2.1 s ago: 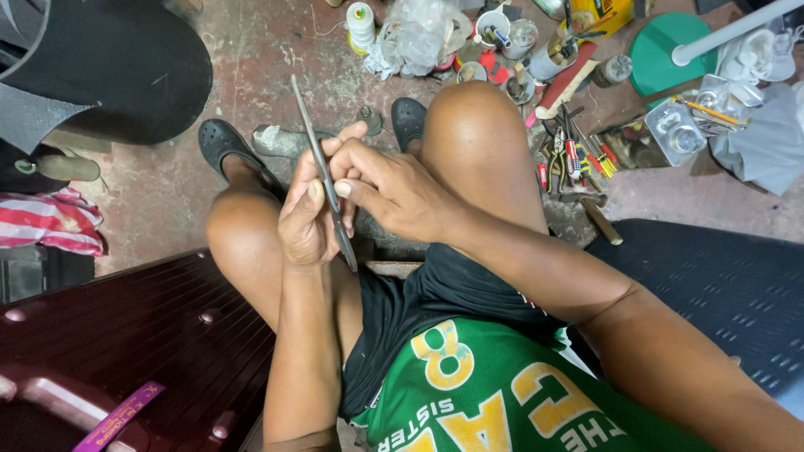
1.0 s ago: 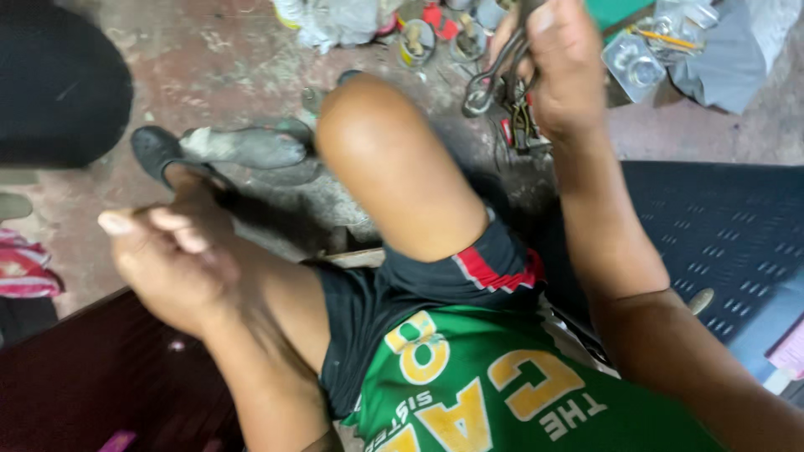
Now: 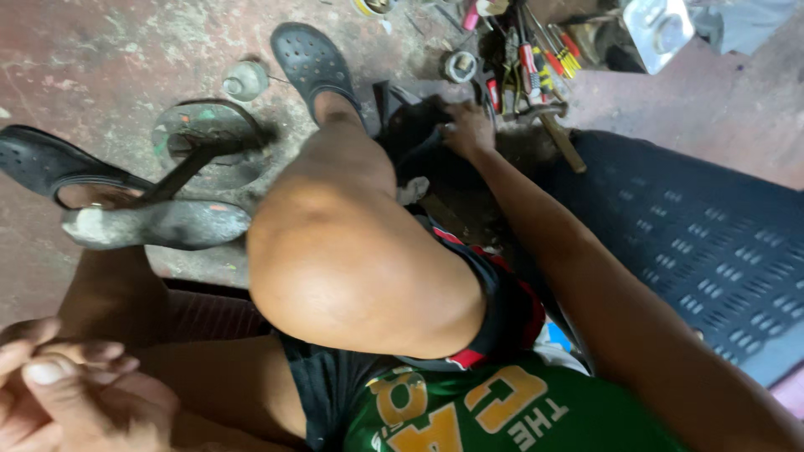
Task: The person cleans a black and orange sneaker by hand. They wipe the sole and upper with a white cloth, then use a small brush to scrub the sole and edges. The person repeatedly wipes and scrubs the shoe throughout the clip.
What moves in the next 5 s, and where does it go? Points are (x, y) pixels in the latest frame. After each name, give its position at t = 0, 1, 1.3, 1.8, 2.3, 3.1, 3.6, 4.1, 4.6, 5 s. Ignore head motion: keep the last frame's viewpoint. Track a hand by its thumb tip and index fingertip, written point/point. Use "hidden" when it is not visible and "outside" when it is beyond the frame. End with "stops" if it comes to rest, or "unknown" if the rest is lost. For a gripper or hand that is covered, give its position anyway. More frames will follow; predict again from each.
small white bottle cap: (462, 62) hidden hidden (276, 87) (261, 90) (234, 94) stops
black and orange sneaker: hidden hidden hidden hidden hidden hidden hidden hidden (150, 368) (210, 419)
left hand: (47, 365)/(55, 349) (104, 353)/(97, 339) (130, 359)/(116, 334) (184, 342)/(163, 306) (252, 324)/(270, 320) (262, 309)/(247, 280) (234, 300)/(237, 286) (137, 306)/(186, 304) (82, 440)/(79, 364) outside/(111, 396)
right hand: (434, 126)/(446, 103) (450, 59)/(457, 57) (434, 58)/(441, 49) (265, 87)/(253, 76) (244, 95)/(235, 82) (242, 69)/(225, 29) unknown

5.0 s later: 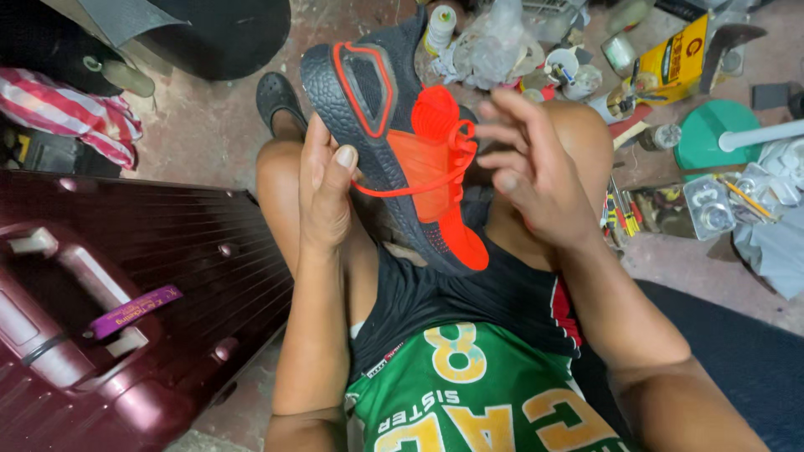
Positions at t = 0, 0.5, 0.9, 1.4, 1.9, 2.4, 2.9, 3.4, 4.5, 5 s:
black and orange sneaker: (402, 148) (402, 142) (406, 143) (401, 164) (444, 151) (396, 143) (340, 132) (431, 166) (411, 251) (405, 248)
left hand: (349, 151)/(351, 95) (409, 182)/(377, 115) (404, 187)/(385, 131) (355, 175)/(368, 129) (296, 146)/(343, 111) (394, 164)/(395, 139) (350, 173)/(353, 126) (430, 236)/(389, 194) (422, 220)/(353, 160) (418, 221)/(346, 158)
right hand: (494, 183)/(496, 103) (418, 161)/(431, 122) (431, 152)/(447, 107) (411, 183)/(426, 153) (476, 136)/(466, 124) (455, 138)/(481, 89) (442, 175)/(442, 150) (474, 153)/(480, 130) (432, 188)/(417, 198) (440, 192)/(432, 205)

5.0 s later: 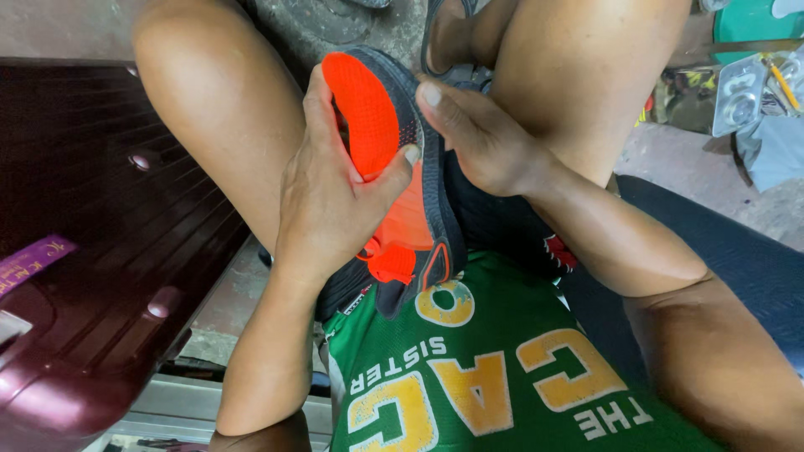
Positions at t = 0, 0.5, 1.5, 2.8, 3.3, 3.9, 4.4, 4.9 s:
black and orange sneaker: (394, 182) (397, 197) (403, 200) (413, 205) (414, 197) (406, 190) (391, 190) (423, 173)
left hand: (415, 152)/(312, 53) (391, 126)/(347, 158) (382, 120)/(365, 145) (393, 145)/(391, 144) (415, 151)/(392, 152) (403, 160)/(365, 170) (278, 111)/(287, 83) (380, 123)/(386, 68)
right hand: (442, 106)/(428, 121) (420, 103)/(403, 105) (406, 131)/(390, 96) (428, 100)/(436, 120) (421, 100)/(427, 113) (406, 94)/(420, 108) (428, 98)/(393, 101) (444, 73)/(447, 88)

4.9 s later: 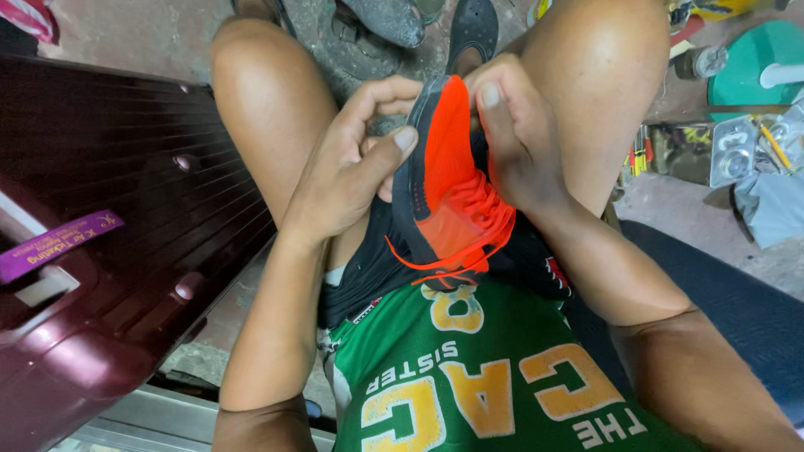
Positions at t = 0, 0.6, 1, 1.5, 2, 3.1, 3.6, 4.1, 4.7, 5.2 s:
black and orange sneaker: (446, 186) (446, 187) (446, 183) (457, 183) (459, 189) (451, 188) (438, 166) (471, 169) (462, 164) (447, 163)
left hand: (412, 138)/(419, 92) (422, 147)/(412, 111) (407, 132)/(412, 106) (425, 149)/(427, 119) (445, 160)/(422, 102) (409, 108)/(404, 127) (376, 84)/(378, 110) (462, 160)/(457, 89) (444, 137)/(447, 76) (409, 148)/(436, 101)
right hand: (472, 99)/(472, 113) (425, 161)/(448, 163) (426, 163)/(464, 165) (445, 135)/(441, 147) (451, 150)/(434, 140) (447, 162)/(472, 172) (479, 168)/(480, 183) (553, 106)/(504, 102) (454, 161)/(479, 159) (452, 150)/(481, 165)

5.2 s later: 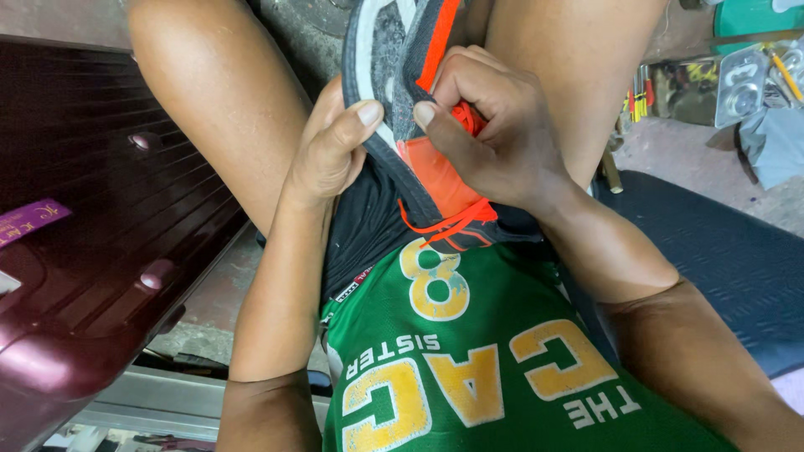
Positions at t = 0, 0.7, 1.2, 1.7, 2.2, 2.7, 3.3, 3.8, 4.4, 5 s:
black and orange sneaker: (417, 126) (412, 126) (415, 126) (417, 119) (419, 139) (404, 119) (360, 157) (373, 84) (402, 101) (397, 101)
left hand: (373, 110)/(405, 55) (354, 121)/(390, 60) (386, 101)/(397, 45) (365, 128)/(393, 61) (375, 156)/(396, 59) (361, 128)/(387, 30) (295, 56)/(361, 13) (293, 49)/(303, 63) (400, 46)/(403, 36) (413, 70)/(409, 36)
right hand: (420, 110)/(453, 127) (436, 111)/(458, 128) (413, 157)/(439, 116) (418, 145)/(452, 117) (455, 120)/(471, 41) (460, 143)/(465, 139) (455, 122)/(410, 89) (437, 125)/(428, 77) (465, 111)/(414, 109) (457, 119)/(414, 102)

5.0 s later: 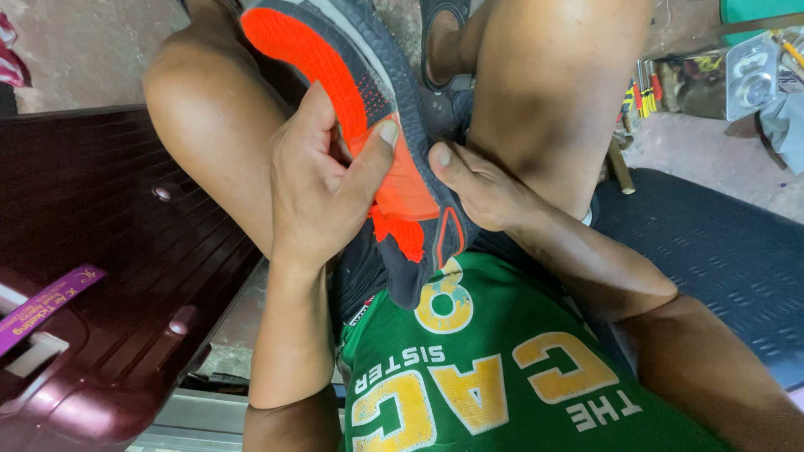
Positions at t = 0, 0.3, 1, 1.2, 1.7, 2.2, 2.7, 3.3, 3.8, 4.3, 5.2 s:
black and orange sneaker: (379, 144) (383, 142) (377, 143) (378, 127) (404, 136) (425, 163) (459, 124) (597, 113) (520, 157) (441, 151) (394, 88)
left hand: (387, 121)/(379, 92) (394, 127)/(380, 100) (375, 107)/(364, 109) (349, 100)/(362, 92) (432, 162)/(428, 134) (447, 214)/(406, 178) (462, 205)/(448, 170) (612, 297)/(651, 258) (459, 126)/(432, 56) (394, 152)/(421, 89) (391, 125)/(338, 30)
right hand: (441, 151)/(401, 135) (444, 149)/(405, 132) (434, 165)/(416, 119) (444, 157)/(416, 101) (471, 133)/(404, 125) (479, 212)/(427, 102) (477, 144)/(427, 101) (555, 157)/(486, 177) (517, 123)/(450, 141) (446, 127)/(431, 140) (461, 69)/(445, 78)

